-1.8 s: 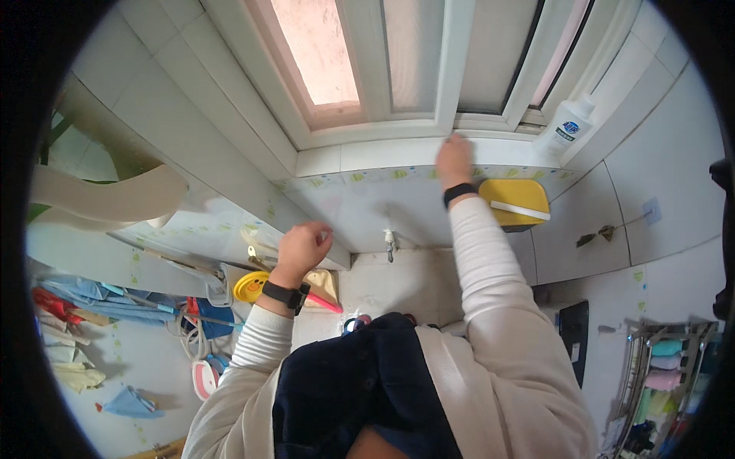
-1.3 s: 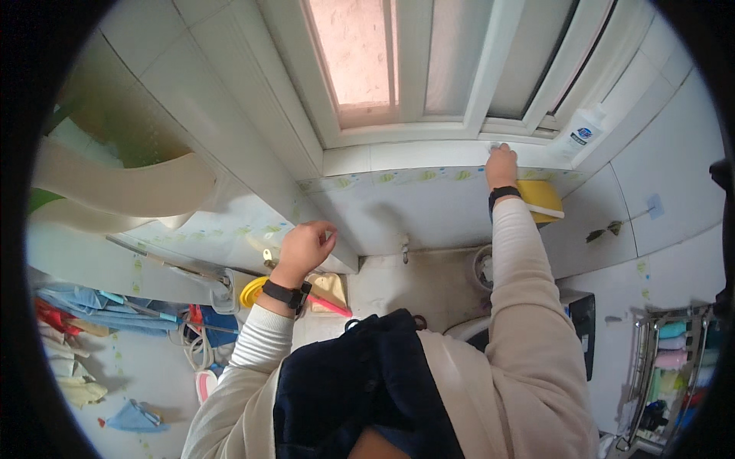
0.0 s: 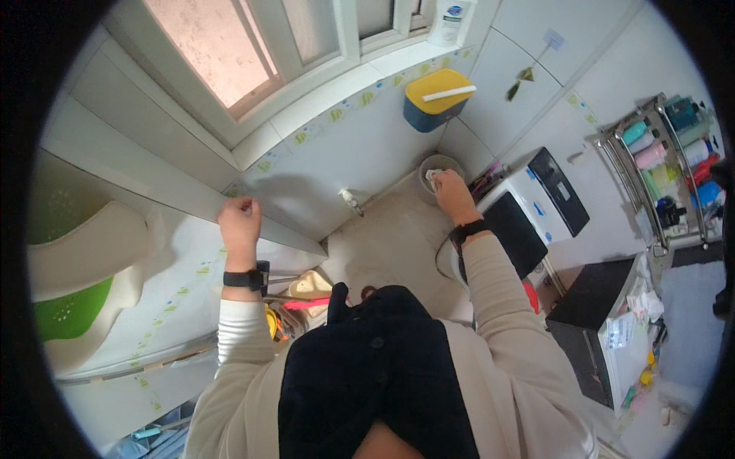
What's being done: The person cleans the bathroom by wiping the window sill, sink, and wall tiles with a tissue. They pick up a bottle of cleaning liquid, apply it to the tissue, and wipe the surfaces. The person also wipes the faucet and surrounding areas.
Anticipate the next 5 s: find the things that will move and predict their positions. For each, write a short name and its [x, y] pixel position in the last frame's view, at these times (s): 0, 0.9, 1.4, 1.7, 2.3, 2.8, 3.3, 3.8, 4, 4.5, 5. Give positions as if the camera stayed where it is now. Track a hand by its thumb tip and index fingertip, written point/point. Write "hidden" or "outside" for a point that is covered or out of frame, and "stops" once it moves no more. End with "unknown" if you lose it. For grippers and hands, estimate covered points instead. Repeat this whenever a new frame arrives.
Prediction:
crumpled white tissue: [433, 177] [553, 277] [549, 289] [548, 301] [549, 327] [555, 336] [541, 324] [553, 336] [555, 349] [554, 412] [552, 434]
left hand: [254, 201]/[250, 203] [331, 248]/[325, 243] [355, 254]/[350, 249] [356, 251]/[352, 246] [345, 213]/[342, 208] [354, 214]/[352, 210] [322, 221]/[319, 218] [319, 226]/[317, 221] [330, 222]/[327, 218] [466, 253]/[464, 248] [546, 307]/[545, 299]
right hand: [438, 182]/[433, 179] [557, 283]/[557, 276] [551, 293]/[551, 287] [548, 302]/[550, 295] [548, 333]/[552, 327] [554, 344]/[558, 337] [542, 329]/[545, 322] [555, 337]/[558, 336] [557, 351]/[559, 351] [555, 414]/[557, 412] [555, 434]/[556, 433]

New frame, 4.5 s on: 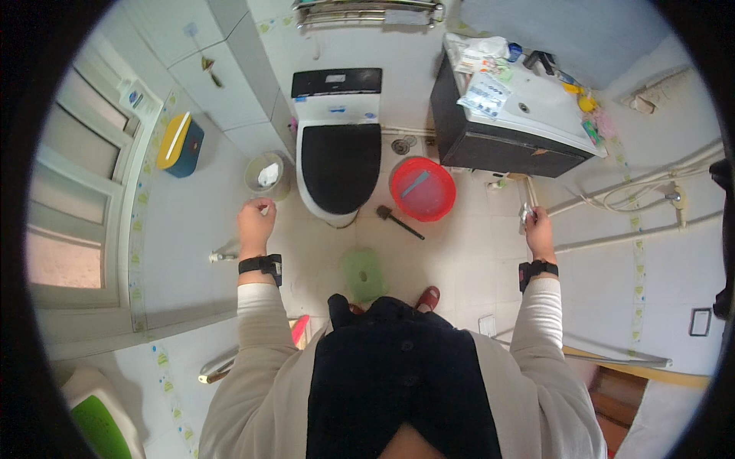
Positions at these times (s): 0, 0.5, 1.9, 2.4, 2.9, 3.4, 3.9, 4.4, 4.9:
crumpled white tissue: [525, 215] [562, 231] [569, 123] [541, 95] [519, 94] [523, 94] [523, 92] [518, 96] [490, 69]
green and white printed tissue pack: [480, 54] [480, 54] [480, 54] [480, 54] [480, 54] [480, 54] [480, 54] [464, 75] [455, 55]
left hand: [271, 204]/[269, 203] [363, 161]/[357, 157] [533, 70]/[532, 64] [542, 75]/[545, 63] [535, 69]/[536, 61] [543, 68]/[545, 60] [513, 58]/[514, 36] [452, 86]/[447, 54] [441, 64]/[436, 40]
right hand: [528, 215]/[529, 212] [564, 228]/[565, 226] [574, 122]/[572, 119] [542, 87]/[537, 89] [518, 83]/[515, 83] [522, 93]/[518, 89] [520, 86]/[517, 84] [516, 89]/[515, 92] [487, 55]/[485, 64]

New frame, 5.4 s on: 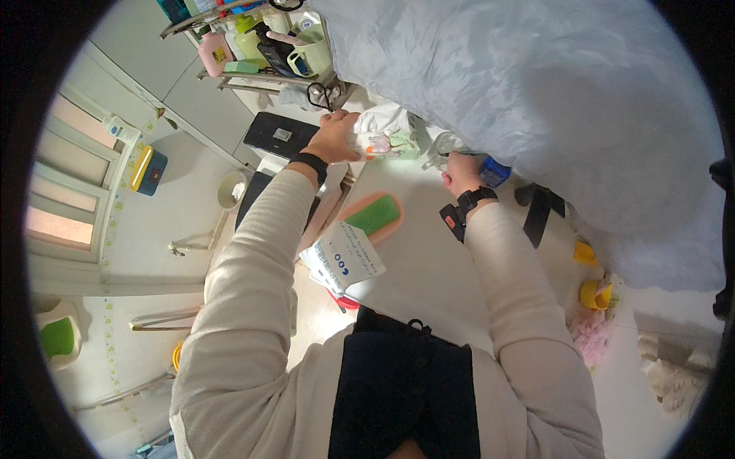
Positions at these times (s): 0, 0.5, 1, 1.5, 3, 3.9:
crumpled white tissue: [444, 174] [447, 178] [471, 228] [503, 241] [485, 247] hidden
green and white printed tissue pack: [386, 135] [403, 144] [389, 145] stops
green soap bar: [372, 216] [372, 216] [384, 207] [390, 198] hidden [486, 211]
left hand: [354, 157]/[359, 118] [380, 172]/[368, 120] [375, 219]/[370, 202] [384, 201]/[377, 187] [487, 228]/[499, 239] [483, 214]/[490, 213]
right hand: [452, 152]/[449, 156] [450, 153]/[449, 161] [478, 215]/[477, 212] [506, 232]/[505, 229] [492, 232]/[488, 220] [480, 251]/[487, 227]

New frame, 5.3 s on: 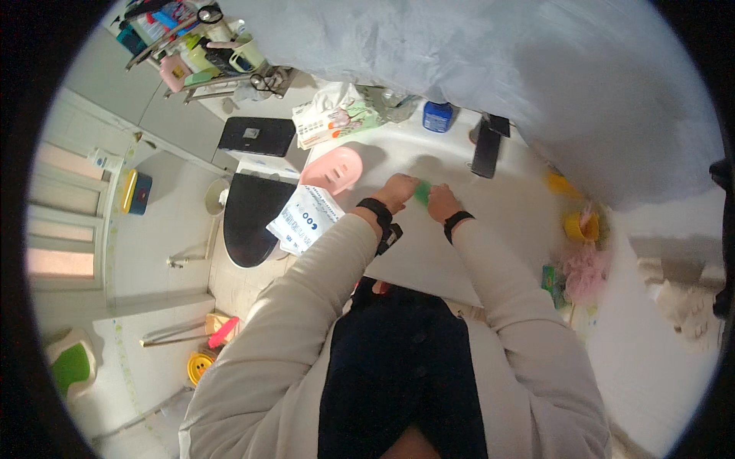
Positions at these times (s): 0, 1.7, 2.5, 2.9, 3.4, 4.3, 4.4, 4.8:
green soap bar: [421, 192] [429, 216] [334, 162] [333, 165] stops
left hand: [425, 196]/[422, 184] [444, 184]/[442, 207] [329, 170]/[319, 157] [367, 149]/[360, 130] [464, 170]/[473, 178] [460, 174]/[473, 177] [457, 170]/[470, 172] [462, 187]/[463, 182]
right hand: [430, 201]/[431, 195] [438, 173]/[442, 176] [462, 180]/[461, 180] [464, 179]/[464, 179] [467, 176]/[462, 172] [461, 182]/[458, 170] [455, 185]/[452, 165] [461, 189]/[459, 185]

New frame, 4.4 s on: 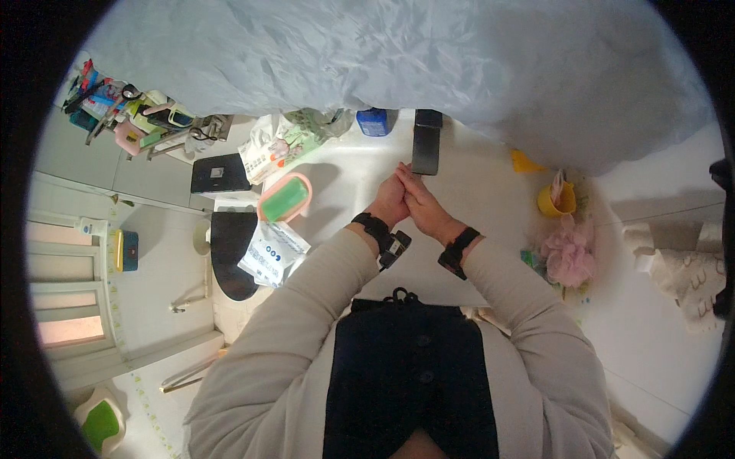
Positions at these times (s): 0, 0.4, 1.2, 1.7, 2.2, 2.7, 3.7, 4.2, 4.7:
crumpled white tissue: [421, 185] [419, 187] [415, 184] [424, 181] hidden hidden [423, 181] [410, 169] [433, 185]
left hand: [411, 169]/[425, 168] [419, 186]/[420, 180] [408, 174]/[409, 174] [418, 177]/[417, 183] [416, 172]/[427, 185] [426, 182]/[431, 186] [394, 159]/[421, 176] [392, 162]/[400, 166] [421, 161]/[426, 160]
right hand: [409, 187]/[401, 166] [418, 188]/[417, 184] [421, 179]/[422, 174] [426, 180]/[428, 176] [414, 179]/[419, 175] [423, 169]/[424, 174] [432, 168]/[423, 171] [410, 167]/[407, 166] [430, 176]/[431, 183]

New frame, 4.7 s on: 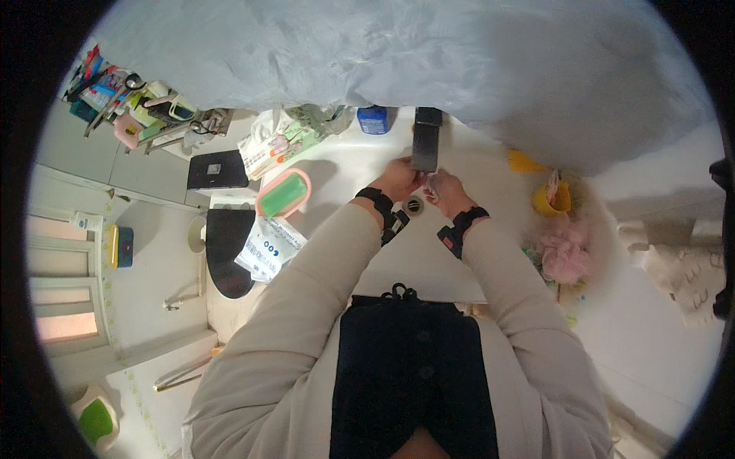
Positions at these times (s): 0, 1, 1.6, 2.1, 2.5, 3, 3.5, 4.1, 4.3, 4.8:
crumpled white tissue: [431, 184] [416, 174] [413, 176] [410, 179] [415, 174] [412, 183] [413, 182] [429, 175] [432, 176] [417, 173]
left hand: [419, 160]/[424, 159] [413, 163]/[412, 152] [411, 178]/[408, 167] [414, 177]/[410, 173] [406, 170]/[405, 168] [401, 171]/[403, 166] [407, 163]/[412, 176] [410, 169]/[407, 172] [403, 172]/[399, 173] [398, 156]/[403, 160]
right hand: [428, 175]/[428, 182] [414, 162]/[411, 162] [413, 167]/[412, 167] [410, 171]/[408, 178] [424, 171]/[422, 173] [424, 170]/[423, 168] [421, 167]/[423, 170] [449, 161]/[448, 164] [454, 160]/[445, 164] [432, 162]/[424, 171]

